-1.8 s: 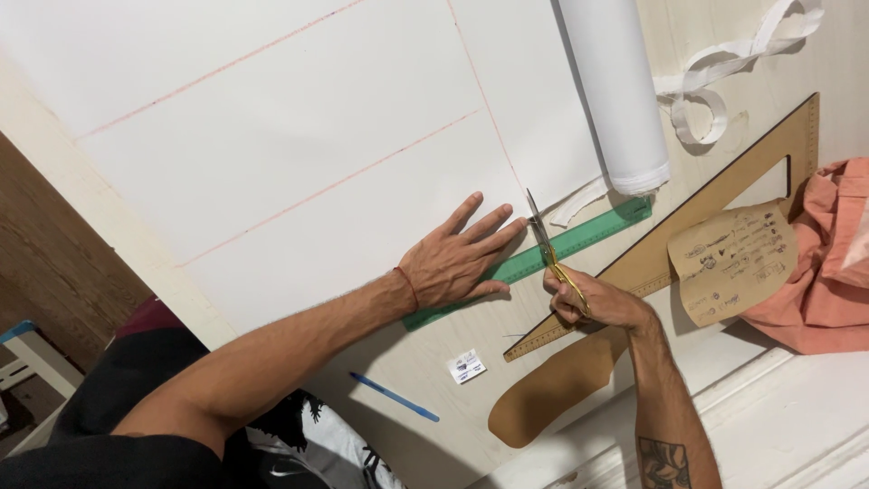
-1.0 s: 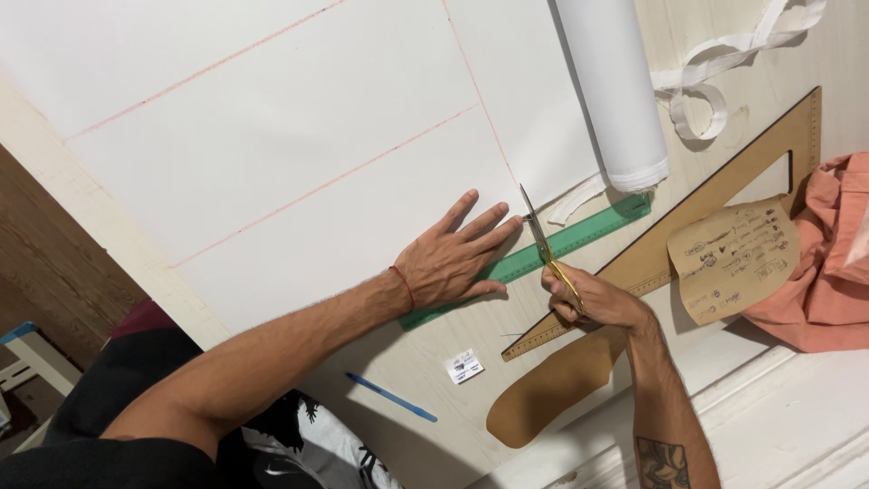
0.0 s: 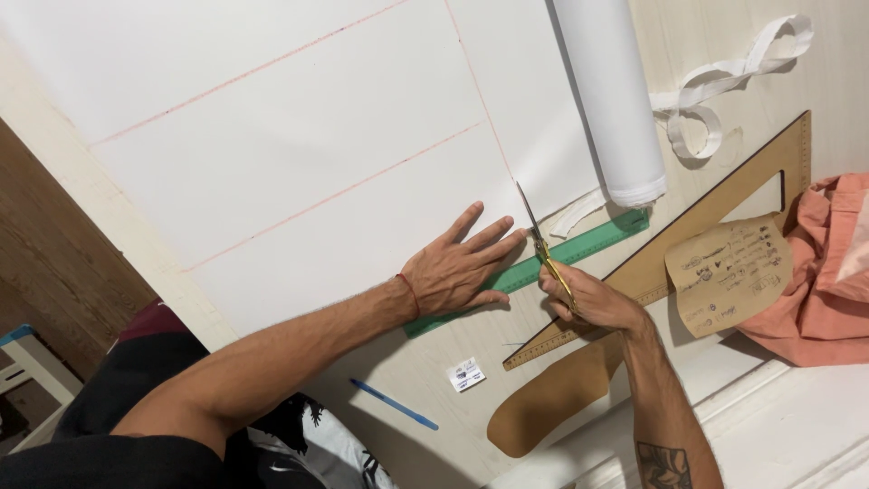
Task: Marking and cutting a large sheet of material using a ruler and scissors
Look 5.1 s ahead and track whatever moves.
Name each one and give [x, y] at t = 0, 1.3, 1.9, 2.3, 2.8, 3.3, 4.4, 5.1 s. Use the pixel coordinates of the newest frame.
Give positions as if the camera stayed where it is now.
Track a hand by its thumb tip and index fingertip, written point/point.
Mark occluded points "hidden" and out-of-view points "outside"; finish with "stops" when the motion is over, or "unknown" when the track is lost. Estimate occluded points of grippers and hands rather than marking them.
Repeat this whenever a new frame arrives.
gold-handled scissors: [539, 244] [537, 234] [533, 223] [531, 212] [526, 199] [523, 188] [508, 152] [500, 124]
right hand: [540, 277]/[539, 292] [539, 261]/[537, 280] [532, 250]/[533, 268] [527, 238]/[531, 258] [520, 222]/[527, 245] [520, 211]/[525, 237] [507, 174]/[509, 198] [497, 146]/[498, 171]

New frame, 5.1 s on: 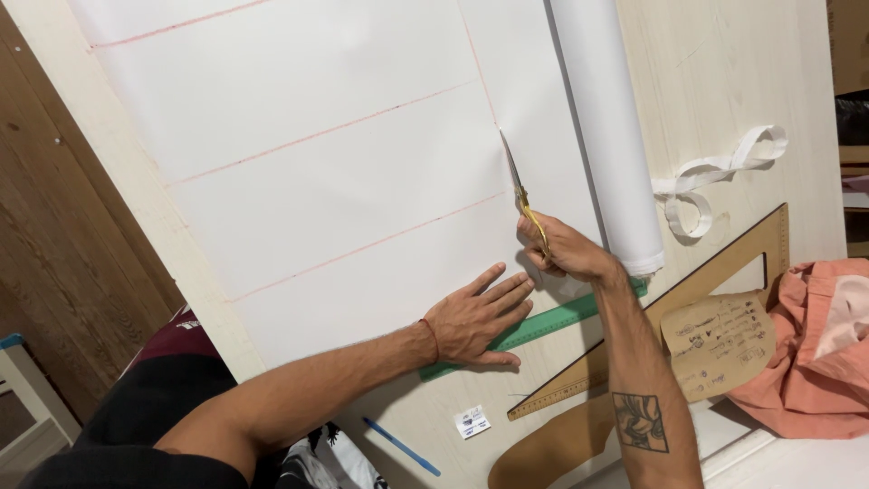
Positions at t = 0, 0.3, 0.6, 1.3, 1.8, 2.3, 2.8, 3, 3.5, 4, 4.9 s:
gold-handled scissors: [523, 196] [519, 188] [517, 180] [511, 162] [508, 145] [502, 127] [498, 117] [499, 118] [500, 128] [498, 131] [490, 89]
left hand: [521, 367]/[531, 307] [522, 367]/[530, 307] [522, 368]/[530, 306] [521, 366]/[531, 304] [521, 366]/[532, 303] [521, 366]/[527, 304] [518, 355]/[532, 311] [491, 310]/[507, 290] [384, 218]/[430, 161] [380, 210]/[426, 159] [383, 205]/[428, 154]
right hand: [519, 215]/[517, 235] [516, 207]/[511, 225] [516, 200]/[506, 214] [508, 182]/[500, 198] [503, 163]/[497, 186] [498, 146]/[493, 170] [490, 134]/[503, 161] [491, 132]/[490, 162] [493, 152]/[503, 175] [492, 154]/[498, 179] [484, 113]/[490, 135]

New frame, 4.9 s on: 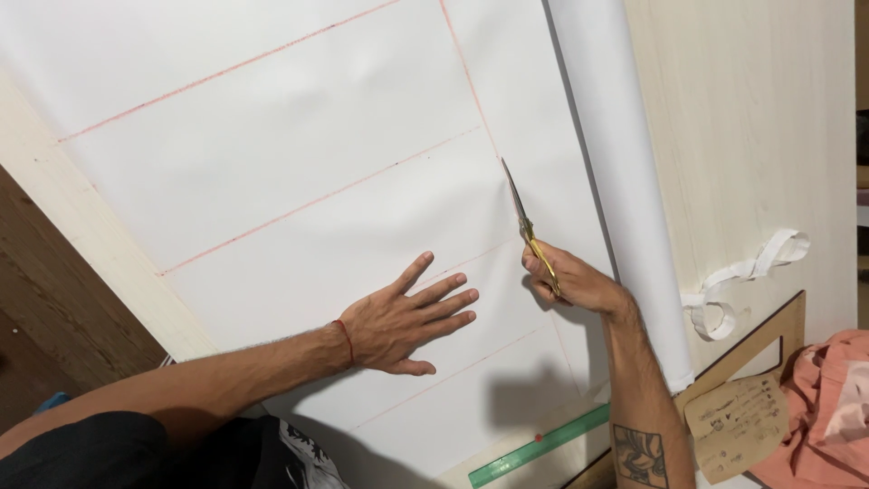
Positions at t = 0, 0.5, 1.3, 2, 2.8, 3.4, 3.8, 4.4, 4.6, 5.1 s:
gold-handled scissors: [527, 230] [519, 205] [507, 169] [491, 130] [479, 94] [468, 61] [459, 40] [452, 15] [449, 19] [451, 26]
left hand: [436, 369]/[476, 315] [433, 368]/[475, 314] [429, 365]/[473, 311] [428, 366]/[470, 308] [425, 368]/[467, 308] [424, 366]/[468, 307] [423, 367]/[468, 308] [416, 371]/[459, 315] [417, 367]/[457, 315] [419, 376]/[454, 332]
right hand: [523, 258]/[528, 272] [515, 233]/[517, 249] [504, 197]/[504, 216] [485, 157]/[505, 180] [470, 121]/[496, 146] [463, 88]/[489, 116] [451, 67]/[483, 96] [442, 42]/[475, 75] [442, 45]/[477, 78] [452, 44]/[476, 87]

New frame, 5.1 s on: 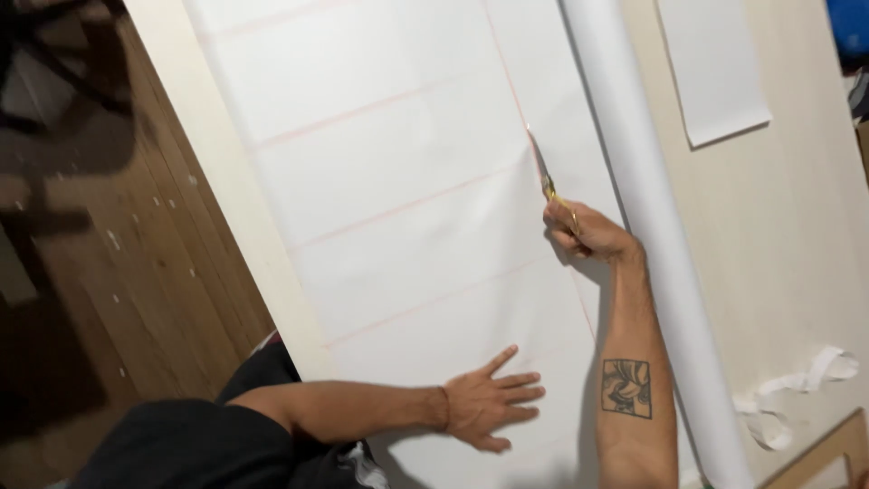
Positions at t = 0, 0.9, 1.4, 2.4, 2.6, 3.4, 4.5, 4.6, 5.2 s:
gold-handled scissors: [549, 187] [544, 201] [543, 189] [536, 154] [534, 146] [524, 108] [507, 56] [504, 49] [497, 27]
left hand: [506, 449]/[535, 413] [448, 242]/[483, 209] [447, 243]/[483, 211] [449, 242]/[484, 208] [448, 242]/[484, 209] [447, 242]/[483, 206] [441, 249]/[480, 204] stops
right hand: [550, 201]/[562, 225] [540, 225]/[540, 240] [537, 210]/[540, 228] [529, 174]/[528, 193] [527, 165]/[525, 185] [515, 121]/[520, 148] [498, 68]/[508, 103] [496, 62]/[505, 97] [487, 42]/[506, 73]

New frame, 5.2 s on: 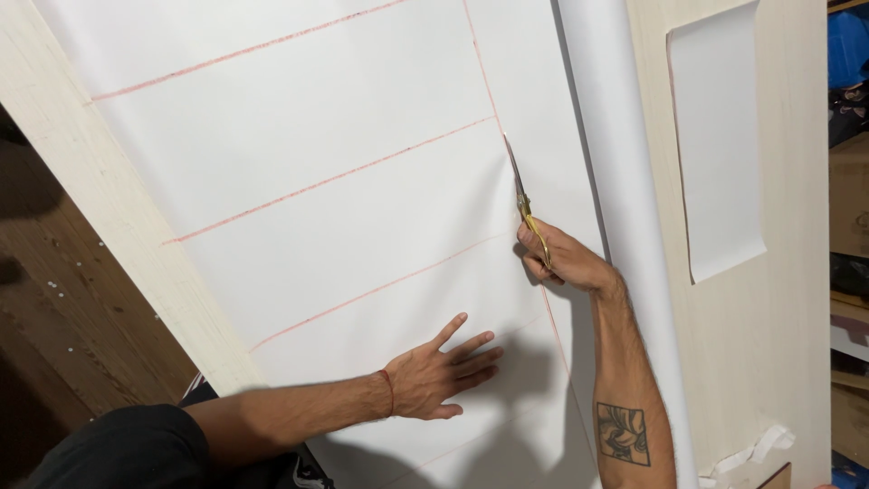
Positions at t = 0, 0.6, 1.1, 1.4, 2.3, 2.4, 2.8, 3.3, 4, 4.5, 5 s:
gold-handled scissors: [524, 205] [518, 182] [514, 171] [513, 174] [511, 178] [508, 181] [509, 189] [511, 188] [506, 154] [499, 124] [490, 91]
left hand: [459, 412]/[496, 370] [458, 412]/[495, 368] [454, 415]/[492, 374] [456, 420]/[492, 377] [425, 320]/[450, 275] [404, 260]/[427, 207] [380, 243]/[410, 184] [382, 242]/[410, 187] [384, 240]/[413, 184] stops
right hand: [516, 231]/[531, 250] [510, 209]/[528, 228] [506, 200]/[528, 219] [510, 196]/[518, 218] [510, 195]/[500, 216] [506, 200]/[497, 221] [506, 216]/[498, 234] [506, 217]/[500, 232] [502, 181]/[497, 200] [492, 149]/[493, 175] [482, 114]/[486, 145]

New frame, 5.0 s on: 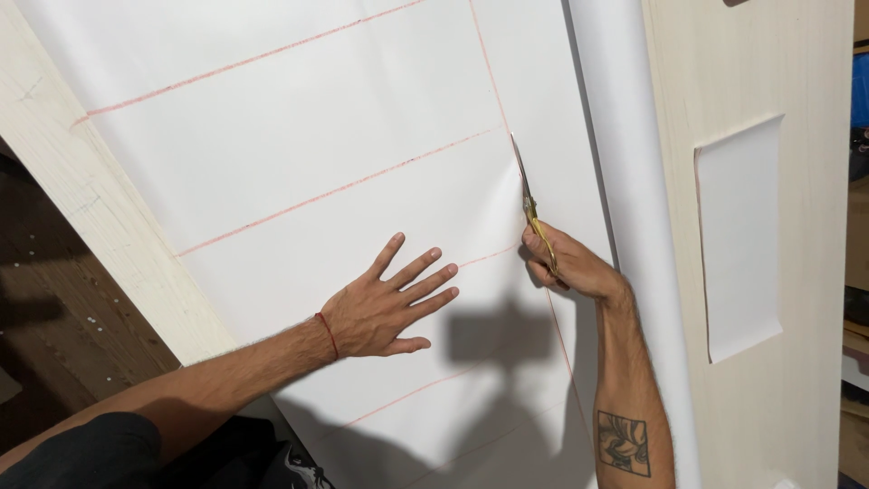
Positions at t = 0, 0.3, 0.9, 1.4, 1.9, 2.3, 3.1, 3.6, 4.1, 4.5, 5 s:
gold-handled scissors: [530, 208] [527, 194] [520, 165] [515, 138] [506, 111] [500, 91] [488, 45] [480, 19] outside outside outside
left hand: [430, 344]/[456, 292] [430, 343]/[454, 292] [426, 342]/[452, 294] [424, 338]/[452, 290] [422, 342]/[453, 288] [420, 342]/[449, 288] [416, 343]/[447, 287] stops
right hand: [522, 232]/[524, 254] [520, 217]/[522, 241] [512, 188]/[516, 215] [509, 162]/[514, 191] [497, 141]/[512, 166] [490, 122]/[503, 148] [480, 78]/[502, 106] [472, 56]/[497, 83] [462, 25]/[490, 55] outside/[483, 27] outside

